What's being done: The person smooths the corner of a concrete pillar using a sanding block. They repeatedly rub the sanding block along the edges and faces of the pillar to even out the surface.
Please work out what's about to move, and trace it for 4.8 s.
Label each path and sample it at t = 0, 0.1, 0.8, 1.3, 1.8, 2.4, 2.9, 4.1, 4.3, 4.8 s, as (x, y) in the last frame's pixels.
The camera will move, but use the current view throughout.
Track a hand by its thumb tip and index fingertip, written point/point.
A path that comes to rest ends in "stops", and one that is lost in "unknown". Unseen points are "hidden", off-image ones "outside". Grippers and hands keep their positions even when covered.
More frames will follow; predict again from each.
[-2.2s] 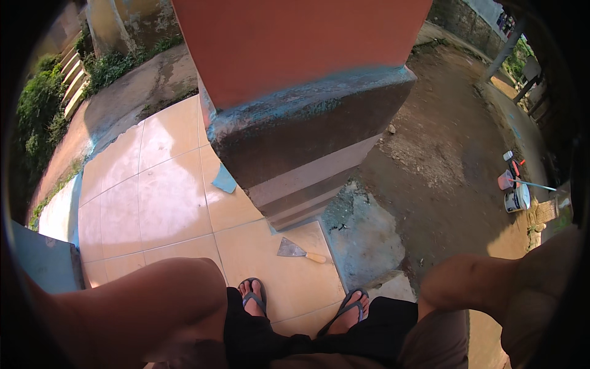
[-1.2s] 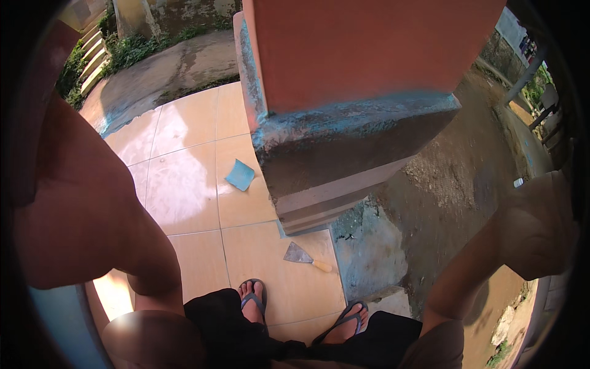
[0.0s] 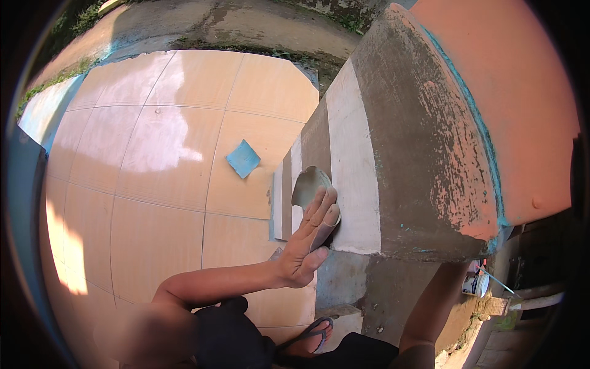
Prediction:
curled grey-brown sandpaper sheet: (313, 194) (322, 179) (346, 121) (378, 42) (355, 111) (355, 61) (364, 67) (349, 322) (400, 313) (358, 240)
left hand: (327, 241)/(340, 192) (333, 228)/(348, 177) (348, 175)/(356, 135) (386, 79)/(393, 96) (359, 152)/(379, 146) (371, 90)/(364, 55) (379, 104)/(373, 69) (305, 355)/(336, 316) (367, 337)/(369, 319) (443, 244)/(514, 149)
right hand: (499, 203)/(515, 194) (503, 204)/(520, 197) (514, 206)/(509, 180) (520, 189)/(502, 141) (513, 184)/(499, 150) (522, 193)/(511, 166) (524, 197)/(514, 162) (415, 309)/(391, 254) (404, 347)/(415, 288) (338, 239)/(369, 230)

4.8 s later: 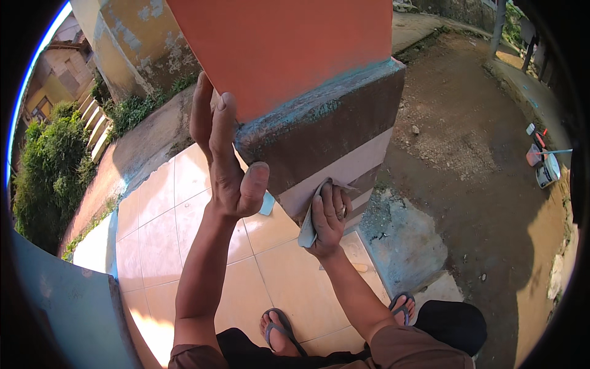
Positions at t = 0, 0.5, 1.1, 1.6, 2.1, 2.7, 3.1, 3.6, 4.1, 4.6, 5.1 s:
curled grey-brown sandpaper sheet: (320, 205) (315, 165) (296, 203) (288, 150) (284, 169) (294, 162) (287, 151) (299, 198) (304, 165) (299, 196) (306, 162)
left hand: (261, 167)/(223, 95) (248, 170)/(227, 91) (245, 137)/(241, 101) (245, 121)/(246, 99) (247, 121)/(244, 97) (240, 124)/(242, 98) (242, 123)/(245, 98) (249, 123)/(250, 95) (247, 123)/(244, 94) (249, 127)/(246, 96) (244, 120)/(242, 87)
right hand: (308, 213)/(317, 192) (277, 199)/(316, 144) (279, 226)/(276, 192) (267, 192)/(265, 149) (267, 195)/(273, 159) (265, 184)/(271, 157) (256, 177)/(259, 150) (285, 204)/(277, 190) (271, 176)/(273, 145) (281, 186)/(278, 163) (277, 169)/(282, 136)

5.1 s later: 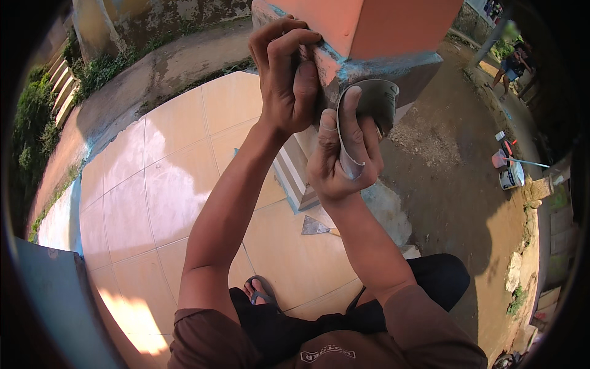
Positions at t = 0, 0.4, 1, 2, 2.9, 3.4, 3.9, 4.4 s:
curled grey-brown sandpaper sheet: (363, 115) (348, 146) (363, 119) (364, 122) (330, 163) (362, 126) (356, 138) (366, 113)
right hand: (328, 119)/(345, 88) (317, 144)/(333, 115) (322, 131)/(339, 96) (322, 126)/(340, 98) (313, 164)/(319, 144) (327, 130)/(345, 100) (322, 137)/(342, 106) (327, 120)/(341, 90)

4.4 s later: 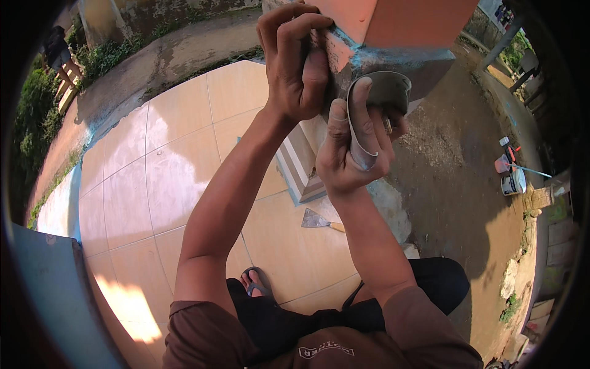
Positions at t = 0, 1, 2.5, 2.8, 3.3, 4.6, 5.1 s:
curled grey-brown sandpaper sheet: (376, 103) (375, 99) (355, 133) (359, 133) (371, 101) (359, 111) (355, 122)
left hand: (320, 55)/(325, 20) (312, 60)/(319, 24) (312, 64)/(316, 26) (312, 62)/(318, 26) (311, 60)/(318, 24) (311, 57)/(316, 22) (312, 55)/(317, 23)
right hand: (335, 108)/(352, 78) (322, 122)/(340, 81) (328, 130)/(347, 101) (326, 133)/(350, 99) (325, 117)/(345, 86) (319, 132)/(350, 95) (319, 133)/(349, 98)

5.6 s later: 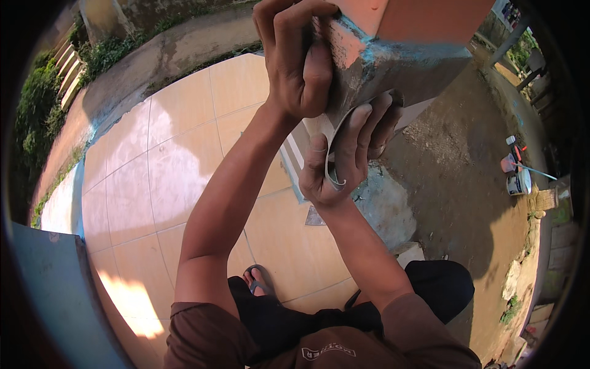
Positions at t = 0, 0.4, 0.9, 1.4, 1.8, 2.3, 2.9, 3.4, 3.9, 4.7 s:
curled grey-brown sandpaper sheet: (358, 129) (359, 108) (350, 118) (338, 144) (338, 140) (340, 141) (369, 91) (343, 136) (371, 100) (357, 114)
left hand: (319, 46)/(319, 12) (315, 47)/(316, 11) (315, 50)/(314, 11) (314, 49)/(308, 8) (310, 47)/(307, 13) (315, 46)/(314, 13) (313, 40)/(323, 7) (314, 50)/(325, 12) (317, 43)/(326, 9) (313, 43)/(315, 11)
right hand: (320, 134)/(366, 96) (315, 120)/(367, 79) (314, 121)/(362, 81) (313, 146)/(350, 111) (311, 144)/(348, 108) (321, 146)/(349, 107) (336, 109)/(369, 64) (322, 136)/(338, 98) (333, 119)/(356, 78) (333, 123)/(361, 82)

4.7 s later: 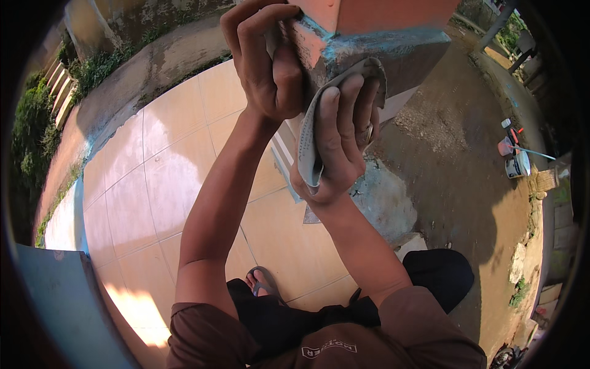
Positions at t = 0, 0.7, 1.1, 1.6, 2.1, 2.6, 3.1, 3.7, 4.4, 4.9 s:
curled grey-brown sandpaper sheet: (334, 111) (319, 133) (325, 125) (339, 102) (327, 116) (323, 110) (410, 104) (427, 147) (333, 117) (341, 108)
left hand: (285, 46)/(284, 13) (288, 49)/(292, 9) (287, 51)/(293, 11) (287, 52)/(287, 10) (296, 49)/(294, 8) (288, 53)/(286, 13) (293, 58)/(289, 10) (344, 69)/(295, 25) (300, 38)/(301, 25) (302, 39)/(305, 21)
right hand: (313, 122)/(334, 79) (295, 141)/(322, 95) (296, 135)/(339, 91) (295, 124)/(342, 77) (294, 136)/(340, 89) (291, 149)/(329, 83) (382, 112)/(420, 75) (418, 136)/(422, 122) (300, 136)/(334, 88) (310, 138)/(331, 83)

